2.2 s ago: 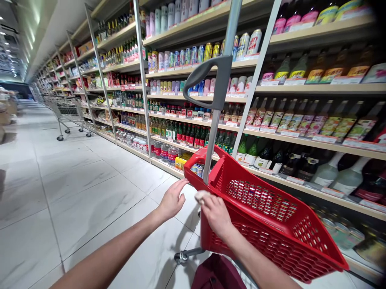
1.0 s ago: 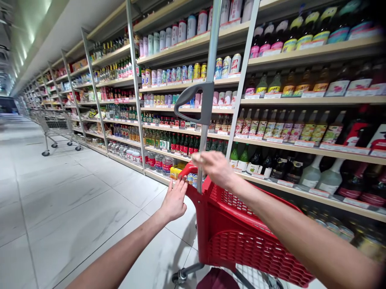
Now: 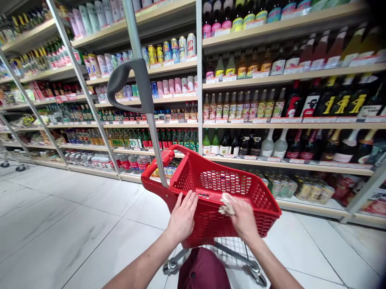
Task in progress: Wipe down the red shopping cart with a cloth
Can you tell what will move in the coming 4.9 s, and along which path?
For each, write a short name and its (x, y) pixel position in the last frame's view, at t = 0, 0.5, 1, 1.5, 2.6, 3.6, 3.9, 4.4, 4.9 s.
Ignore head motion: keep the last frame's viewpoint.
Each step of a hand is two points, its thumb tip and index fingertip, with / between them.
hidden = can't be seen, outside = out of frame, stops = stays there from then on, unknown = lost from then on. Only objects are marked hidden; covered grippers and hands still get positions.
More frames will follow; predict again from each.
red shopping cart: (208, 199) (209, 198) (211, 200) (211, 201) (221, 206) (211, 210) (212, 210) (213, 208) (214, 203)
crumpled white cloth: (227, 205) (276, 208) (271, 215) (253, 215) (193, 219) (149, 139) (144, 123) (148, 153) (223, 197)
left hand: (195, 218)/(199, 197) (214, 220)/(217, 199) (220, 223)/(223, 200) (218, 225)/(223, 202) (167, 230)/(178, 210) (152, 205)/(153, 184) (153, 206)/(153, 183) (153, 207)/(153, 184) (173, 213)/(178, 190)
right hand: (231, 209)/(225, 197) (266, 212)/(259, 200) (276, 223)/(273, 213) (257, 225)/(251, 220) (194, 223)/(188, 222) (161, 159)/(144, 154) (158, 150)/(140, 143) (159, 159)/(143, 152) (219, 205)/(209, 193)

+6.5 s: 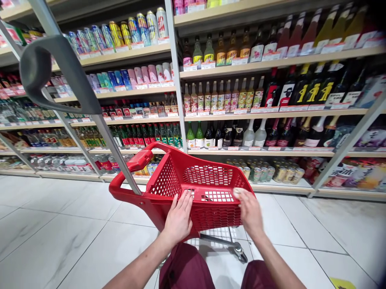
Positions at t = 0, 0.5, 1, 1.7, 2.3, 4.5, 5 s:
red shopping cart: (192, 197) (194, 197) (227, 195) (264, 199) (346, 216) hidden hidden
crumpled white cloth: (238, 193) (240, 194) (261, 199) (267, 193) outside hidden hidden
left hand: (192, 217)/(193, 196) (194, 220)/(196, 198) (226, 217)/(228, 196) (238, 208)/(242, 187) (300, 210)/(309, 191) unknown
right hand: (235, 201)/(229, 193) (245, 201)/(239, 194) (266, 207)/(259, 198) (272, 206)/(265, 193) outside unknown

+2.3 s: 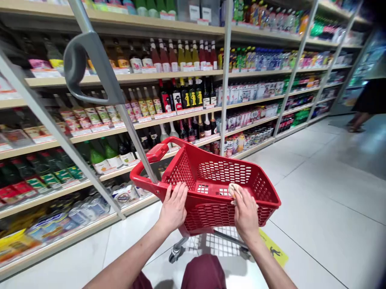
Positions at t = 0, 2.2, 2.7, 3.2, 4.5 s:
red shopping cart: (208, 194) hidden outside outside outside
crumpled white cloth: (233, 189) hidden hidden hidden outside

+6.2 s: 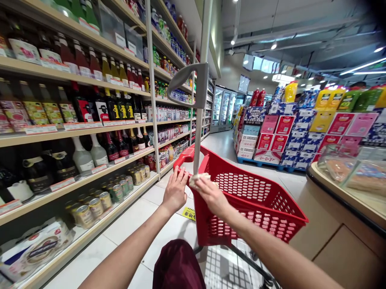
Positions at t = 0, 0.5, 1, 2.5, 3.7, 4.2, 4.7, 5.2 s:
red shopping cart: (238, 202) (241, 202) (239, 198) (216, 189) (214, 188) (222, 188) (218, 186) (218, 190)
crumpled white cloth: (198, 180) (202, 198) (230, 202) (258, 206) (241, 177) (239, 172) (222, 172) (208, 170)
left hand: (182, 193)/(189, 174) (183, 191)/(190, 172) (217, 205)/(224, 187) (211, 200)/(214, 186) (223, 181)/(226, 175) (222, 181)/(226, 174) (216, 173)/(218, 169) (214, 172)/(216, 170)
right hand: (202, 192)/(193, 186) (203, 207)/(196, 203) (234, 210)/(228, 201) (268, 211)/(262, 203) (251, 182)/(241, 176) (245, 179)/(233, 172) (249, 176)/(244, 166) (251, 183)/(252, 168)

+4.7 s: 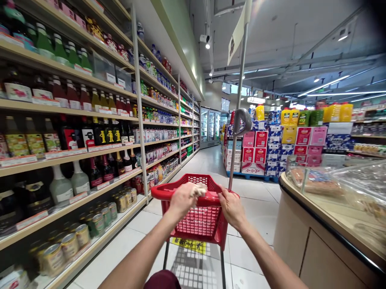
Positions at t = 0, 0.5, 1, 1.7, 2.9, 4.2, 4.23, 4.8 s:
red shopping cart: (195, 206) (195, 209) (192, 210) (192, 211) (201, 210) (206, 215) (206, 215) (207, 211)
crumpled white cloth: (198, 191) (186, 190) (213, 198) (198, 196) (191, 200) (213, 209) (219, 208) (229, 207)
left hand: (193, 193)/(196, 188) (191, 192)/(194, 190) (206, 204)/(209, 196) (195, 199)/(196, 193) (191, 200)/(190, 201) (219, 213)/(220, 205) (222, 214)/(223, 205) (222, 212)/(225, 204)
right hand: (219, 193)/(217, 184) (221, 199)/(223, 185) (221, 200)/(222, 186) (223, 200)/(222, 187) (231, 196)/(228, 187) (249, 209)/(245, 208) (250, 209)/(246, 208) (238, 211)/(233, 203)

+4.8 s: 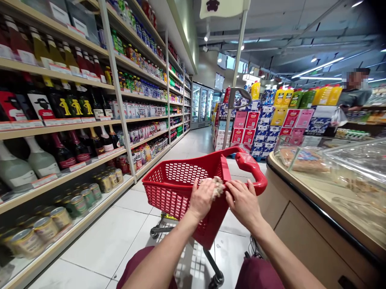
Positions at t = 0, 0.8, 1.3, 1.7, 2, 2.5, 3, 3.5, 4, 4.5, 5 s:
red shopping cart: (194, 193) (207, 192) (203, 200) (197, 202) (199, 203) (200, 199) (200, 193) (190, 172) (200, 176) (219, 184) (199, 188)
crumpled white cloth: (218, 187) (201, 189) (169, 201) (149, 204) (181, 203) (191, 199) (210, 195) (201, 181) (224, 179) (206, 188) (205, 189)
left hand: (210, 193)/(214, 184) (195, 193)/(199, 188) (171, 205)/(175, 196) (153, 207)/(158, 198) (175, 209)/(178, 199) (192, 201)/(195, 193) (205, 198)/(207, 191) (195, 185)/(199, 178) (220, 183)/(222, 175) (204, 187)/(206, 182) (205, 192)/(213, 187)
right hand: (227, 192)/(223, 183) (234, 187)/(230, 189) (239, 193)/(236, 195) (235, 196)/(229, 194) (237, 195)/(232, 189) (247, 189)/(241, 183) (244, 188)/(237, 181) (226, 173)/(221, 170) (231, 172)/(231, 165) (244, 176)/(243, 168) (247, 188)/(241, 179)

